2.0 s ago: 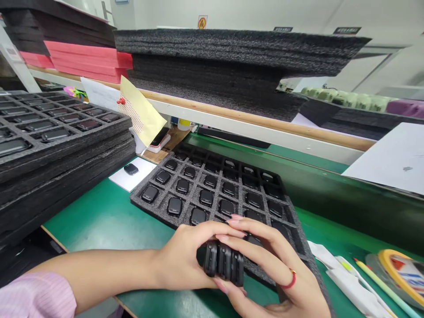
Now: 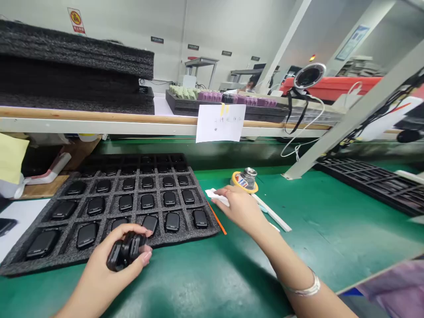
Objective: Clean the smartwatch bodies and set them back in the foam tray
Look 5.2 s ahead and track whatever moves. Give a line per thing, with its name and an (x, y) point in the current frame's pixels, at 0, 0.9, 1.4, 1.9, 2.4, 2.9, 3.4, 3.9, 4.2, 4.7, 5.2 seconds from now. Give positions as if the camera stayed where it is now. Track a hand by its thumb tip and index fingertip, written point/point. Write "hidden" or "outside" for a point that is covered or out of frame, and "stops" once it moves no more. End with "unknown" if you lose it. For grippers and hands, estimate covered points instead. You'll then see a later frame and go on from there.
stack of black smartwatch bodies: (126, 252) (130, 252) (132, 252) (137, 253) (136, 252) (134, 254) (134, 253) (133, 253) (135, 252) stops
white cloth-wrapped cleaning stick: (221, 200) (253, 169) (169, 214) (137, 243) (138, 253) (138, 252) (219, 205) (232, 222) stops
white wiping cloth: (211, 193) (211, 193) (211, 193) (211, 193) (211, 193) (211, 193) (211, 193) (215, 201) (165, 234) (153, 234) (153, 248)
right hand: (211, 198)/(211, 197) (250, 163)/(254, 158) (163, 214)/(161, 211) (148, 240)/(135, 247) (147, 243)/(136, 250) (145, 241)/(136, 246) (212, 206)/(217, 201) (216, 195)/(223, 200) (155, 230)/(157, 234) (141, 233)/(138, 237) (147, 242)/(140, 248)

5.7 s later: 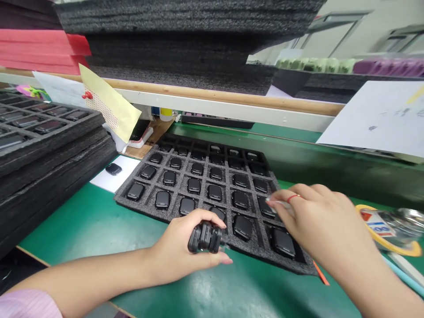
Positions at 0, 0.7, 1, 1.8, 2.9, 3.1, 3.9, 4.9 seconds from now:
stack of black smartwatch bodies: (205, 238) (212, 251) (218, 247) (218, 248) (213, 254) (202, 234) (204, 246) (202, 242)
white wiping cloth: (280, 204) (293, 224) stops
clear protective screen film: hidden hidden hidden hidden hidden hidden (215, 209) (223, 221)
left hand: (231, 263)/(222, 229) (243, 286)/(233, 241) (236, 282)/(235, 226) (245, 303)/(242, 259) (240, 284)/(237, 244) (225, 236)/(226, 227) (204, 211)/(226, 236) (203, 209)/(221, 243)
right hand: (270, 196)/(274, 205) (212, 264)/(201, 199) (195, 258)/(214, 193) (205, 259)/(215, 206) (223, 210)/(216, 221) (222, 229)/(226, 215) (220, 270)/(224, 223) (246, 256)/(229, 238)

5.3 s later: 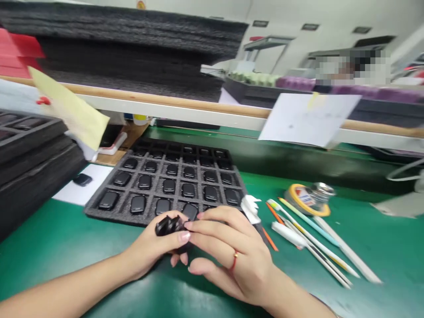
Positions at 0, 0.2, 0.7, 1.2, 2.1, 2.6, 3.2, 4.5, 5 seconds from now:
stack of black smartwatch bodies: (172, 231) (177, 243) (187, 276) (185, 272) (197, 278) (198, 278) (198, 277) (197, 276) (195, 276)
long orange stick: (269, 238) (275, 228) (287, 209) (386, 198) outside outside outside outside (395, 248)
clear protective screen film: (189, 236) (188, 246) hidden hidden hidden hidden hidden hidden hidden
left hand: (193, 233)/(188, 230) (199, 248)/(190, 243) (196, 283)/(207, 259) (188, 276)/(203, 254) (200, 291)/(198, 263) (202, 291)/(197, 261) (197, 291)/(195, 262) (197, 288)/(195, 263) (194, 285)/(197, 267)
right hand: (184, 265)/(187, 239) (253, 207)/(246, 209) (284, 223)/(291, 229) (343, 187)/(343, 189) (231, 292)/(229, 299) (222, 303)/(221, 305) (220, 295)/(220, 304) (220, 288)/(223, 304) (317, 222)/(314, 223)

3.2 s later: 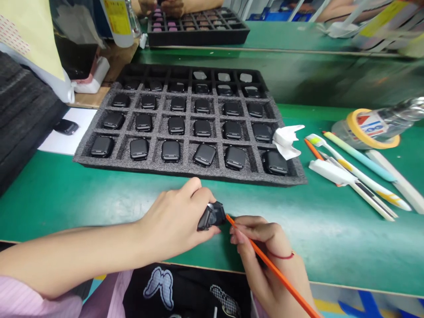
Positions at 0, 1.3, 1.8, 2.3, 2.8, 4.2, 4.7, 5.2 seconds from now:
long orange stick: (273, 268) (292, 276) outside outside outside (284, 270) (308, 296) (359, 192)
left hand: (212, 227)/(208, 203) (211, 225)/(208, 204) (208, 223)/(210, 208) (207, 219)/(212, 207) (209, 224)/(212, 205) (213, 223)/(214, 204) (211, 223)/(212, 206) (208, 222)/(211, 205)
right hand: (240, 232)/(241, 241) (241, 227)/(245, 241) (399, 144)/(391, 147) outside (331, 185)/(343, 198) (243, 238)/(242, 247) (240, 233)/(239, 243) (328, 175)/(335, 195)

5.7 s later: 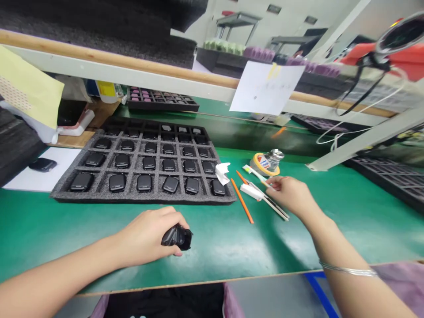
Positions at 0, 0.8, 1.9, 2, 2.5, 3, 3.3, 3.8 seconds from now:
stack of black smartwatch bodies: (178, 237) (178, 241) (178, 242) (175, 231) (149, 198) (150, 194) (151, 195) (149, 197)
white and yellow toothbrush: (264, 181) (221, 228) (249, 182) stops
clear protective screen film: hidden hidden hidden hidden (166, 189) (181, 169) (181, 159) (161, 195)
left hand: (179, 250)/(185, 232) (181, 257)/(188, 234) (184, 246)/(197, 222) (186, 242)/(192, 206) (146, 181)/(164, 190) (145, 178)/(171, 186) (147, 183)/(170, 182) (149, 187)/(169, 193)
right hand: (262, 178)/(265, 181) (212, 215)/(227, 235) (176, 237)/(171, 208) (177, 219)/(171, 202) (153, 186)/(151, 180) (188, 159)/(187, 154) (183, 155)/(181, 156) (169, 188)/(166, 171)

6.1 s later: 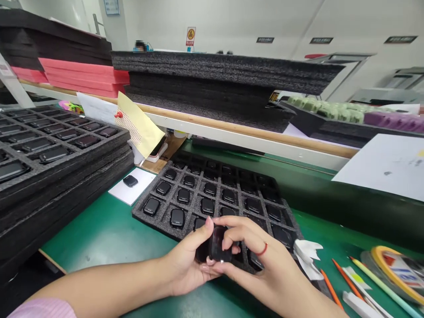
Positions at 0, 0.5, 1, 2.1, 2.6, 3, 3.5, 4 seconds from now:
stack of black smartwatch bodies: (213, 245) (219, 250) (223, 254) (222, 254) (222, 255) (222, 254) (212, 258) (214, 262)
black smartwatch body: (221, 244) (226, 250) (230, 255) (229, 255) (230, 255) (229, 254) (230, 261) (237, 225)
clear protective screen film: (221, 244) (247, 242) hidden (256, 209) hidden hidden hidden hidden
left hand: (212, 214)/(227, 242) (216, 218)/(234, 246) (221, 224)/(244, 252) (220, 223)/(244, 248) (221, 225)/(242, 249) (221, 225)/(239, 250) (223, 222)/(234, 264) (226, 225)/(234, 252)
right hand: (218, 259)/(224, 249) (252, 238)/(255, 246) (234, 243)/(231, 224) (264, 232)/(264, 215) unknown

